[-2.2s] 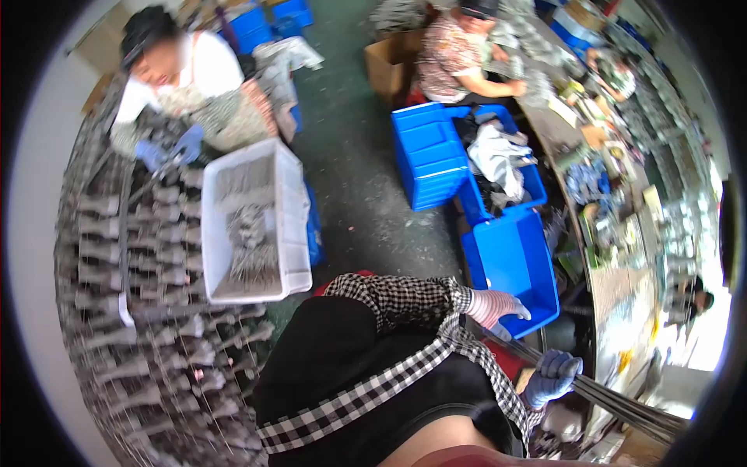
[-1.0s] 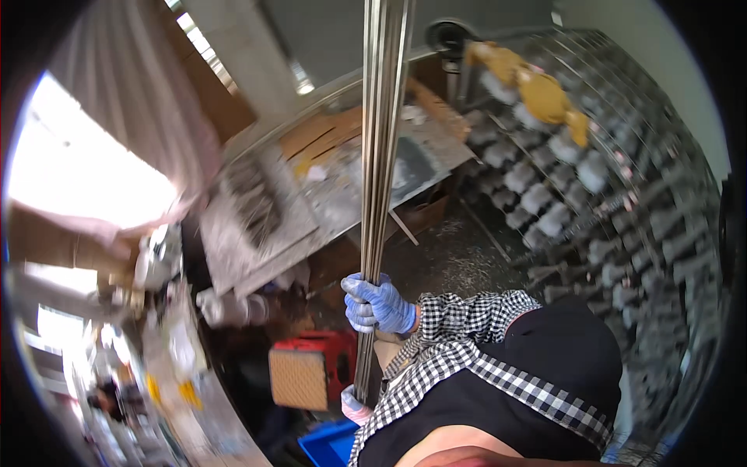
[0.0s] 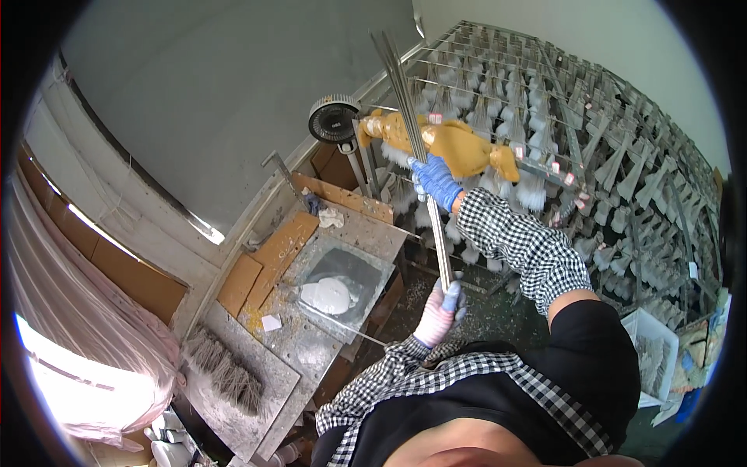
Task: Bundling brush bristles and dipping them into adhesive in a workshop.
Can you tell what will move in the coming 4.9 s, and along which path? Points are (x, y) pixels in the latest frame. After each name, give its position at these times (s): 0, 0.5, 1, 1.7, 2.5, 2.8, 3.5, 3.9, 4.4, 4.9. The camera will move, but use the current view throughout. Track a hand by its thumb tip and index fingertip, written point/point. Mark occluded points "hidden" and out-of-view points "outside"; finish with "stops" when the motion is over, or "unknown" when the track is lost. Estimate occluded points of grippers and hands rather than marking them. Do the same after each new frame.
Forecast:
bundle of metal rods: (420, 158) (403, 148) (404, 149) (384, 145) (388, 97) stops
long thin metal rod: hidden hidden hidden hidden (465, 149) (521, 276) (447, 279) (339, 247) (306, 215) (291, 221)
red plastic stool: (520, 386) (520, 386) (520, 386) (520, 386) (520, 386) (520, 386) (547, 391) (516, 367) (434, 358) hidden
left hand: (459, 284)/(463, 277) (451, 190)/(454, 197) (440, 180)/(446, 185) (419, 208)/(423, 195) (461, 257)/(461, 266) (431, 346)/(432, 351) (385, 386)/(389, 388) (311, 357)/(316, 366) (290, 298)/(294, 307) (300, 291)/(305, 295)
right hand: (409, 159)/(414, 166) (390, 132)/(392, 141) (415, 150)/(421, 159) (427, 152)/(433, 145) (451, 315)/(447, 312) (489, 380)/(492, 383) (526, 399)/(528, 397) (489, 371)/(493, 368) (392, 345)/(388, 336) (433, 336)/(436, 339)

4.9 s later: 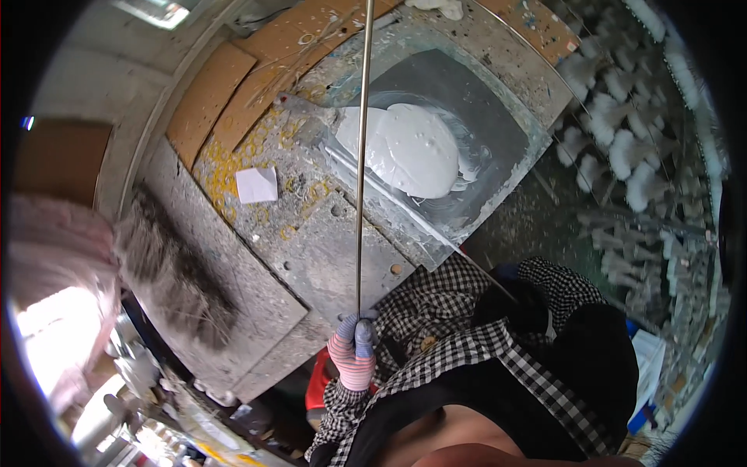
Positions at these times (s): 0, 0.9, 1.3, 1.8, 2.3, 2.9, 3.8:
long thin metal rod: (363, 128) (294, 143) (181, 46) (35, 173) hidden hidden hidden
thin glue-coated rod: (420, 222) (420, 222) (420, 222) (420, 222) (420, 222) (403, 219) (412, 209)
metal putty knife: (321, 113) (321, 113) (321, 113) (321, 113) (321, 113) (321, 113) (285, 94)
left hand: (365, 319)/(370, 311) (277, 328)/(264, 319) (200, 315)/(204, 315) (50, 307)/(47, 299) (27, 253)/(32, 246) (179, 257)/(163, 244) (239, 89)/(267, 67)
right hand: (491, 280)/(490, 277) outside unknown

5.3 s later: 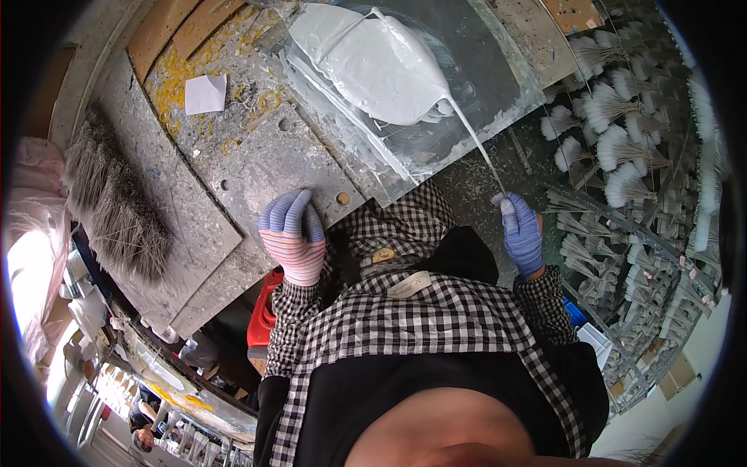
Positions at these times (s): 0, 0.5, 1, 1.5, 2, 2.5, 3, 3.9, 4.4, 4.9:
thin glue-coated rod: (449, 99) (405, 122) (474, 86) (408, 126) (452, 91) (452, 88) (451, 90) (433, 107) (456, 83) (398, 126)
right hand: (506, 201)/(498, 201) (486, 213)/(478, 211) (522, 190)/(515, 188) (487, 219)/(482, 215) (511, 193)/(504, 192) (516, 192)/(508, 191) (510, 194)/(504, 194) (501, 200)/(494, 198) (516, 189)/(510, 186) (485, 218)/(482, 209)

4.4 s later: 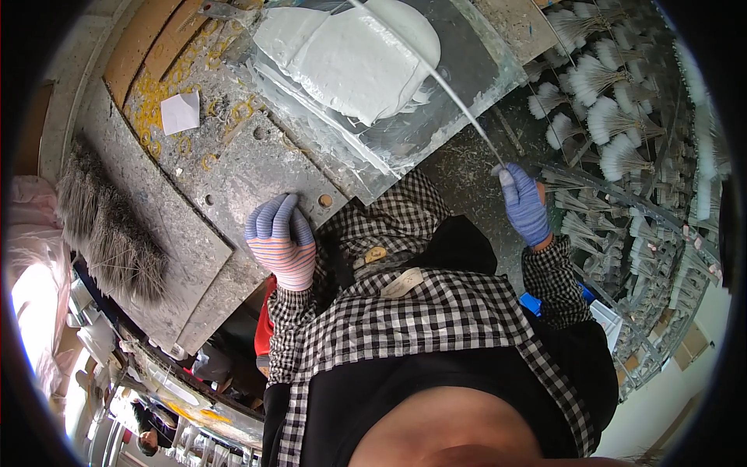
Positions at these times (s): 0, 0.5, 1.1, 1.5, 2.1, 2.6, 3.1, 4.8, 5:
thin glue-coated rod: (433, 72) (379, 122) (413, 95) (449, 64) (394, 111) (389, 115) (424, 82) (449, 66) (449, 66)
left hand: (292, 208)/(294, 196) (292, 209)/(294, 197) (292, 209)/(294, 197) (292, 209)/(294, 197) (292, 209)/(294, 198) (291, 208)/(293, 196) (292, 208)/(294, 196) (305, 136)/(302, 122) (304, 147)/(300, 135)
right hand: (505, 172)/(499, 170) (476, 205)/(473, 196) (495, 178)/(489, 174) (515, 159)/(509, 156) (486, 189)/(479, 187) (481, 193)/(474, 191) (501, 171)/(495, 170) (271, 202)/(255, 179) (273, 211)/(259, 189)

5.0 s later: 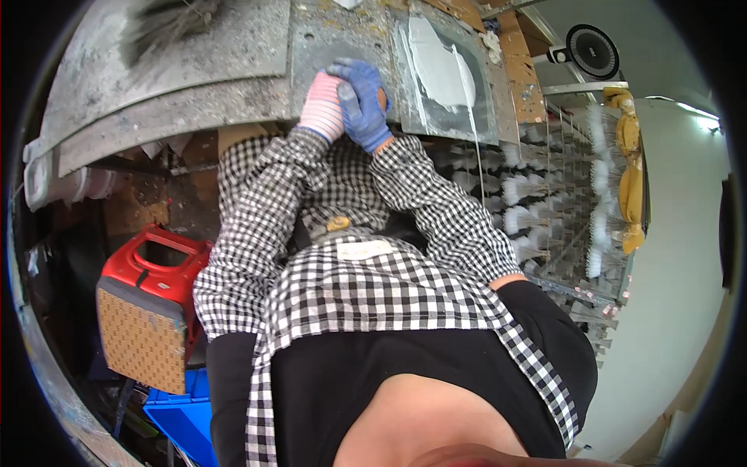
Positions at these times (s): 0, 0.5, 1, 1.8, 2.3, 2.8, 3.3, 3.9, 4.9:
small white paper slip: (348, 2) (348, 2) outside hidden hidden hidden hidden hidden hidden
pile of yellow rubber bands: outside outside outside outside outside outside (359, 4) outside (330, 8)
left hand: (356, 91)/(354, 85) (362, 107)/(363, 100) (365, 116)/(370, 103) outside outside outside (330, 12)/(332, 11) (303, 1)/outside (310, 13)/outside
right hand: (340, 86)/(334, 70) (339, 40)/(352, 21) outside outside outside outside outside outside (345, 9)/outside

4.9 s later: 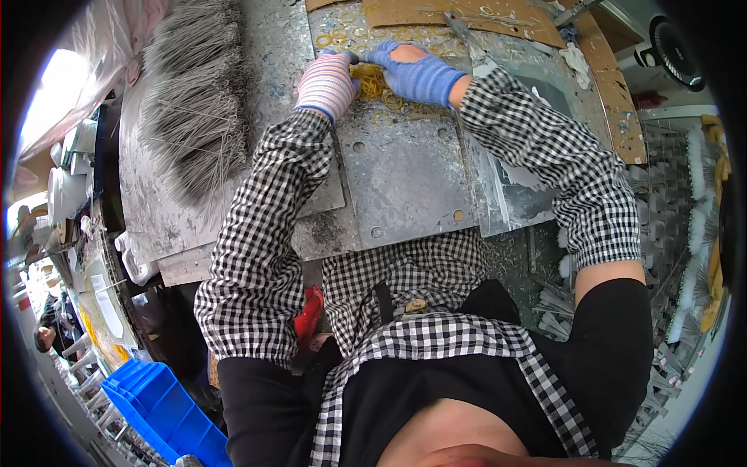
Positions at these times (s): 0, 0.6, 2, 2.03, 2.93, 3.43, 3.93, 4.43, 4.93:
pile of yellow rubber bands: (370, 82) (369, 80) (370, 78) (370, 78) (374, 76) (349, 84) (372, 67) stops
bunch of gray bristles: (198, 163) (198, 163) (198, 163) (198, 163) (198, 163) (198, 163) (198, 163) (212, 143) (226, 159)
left hand: (354, 85)/(351, 62) (342, 76)/(354, 56) (391, 199)/(390, 178) (391, 199)/(391, 179) (399, 204)/(399, 186) (318, 156)/(313, 134) (291, 159)/(291, 145) (233, 162)/(222, 137) (233, 165)/(230, 144)
right hand: (390, 72)/(370, 61) (453, 103)/(446, 91) (416, 45)/(405, 35) (413, 44)/(404, 32) (345, 34)/(335, 22) (368, 90)/(352, 82) (340, 105)/(323, 95) (223, 129)/(219, 127) (227, 115)/(221, 115)

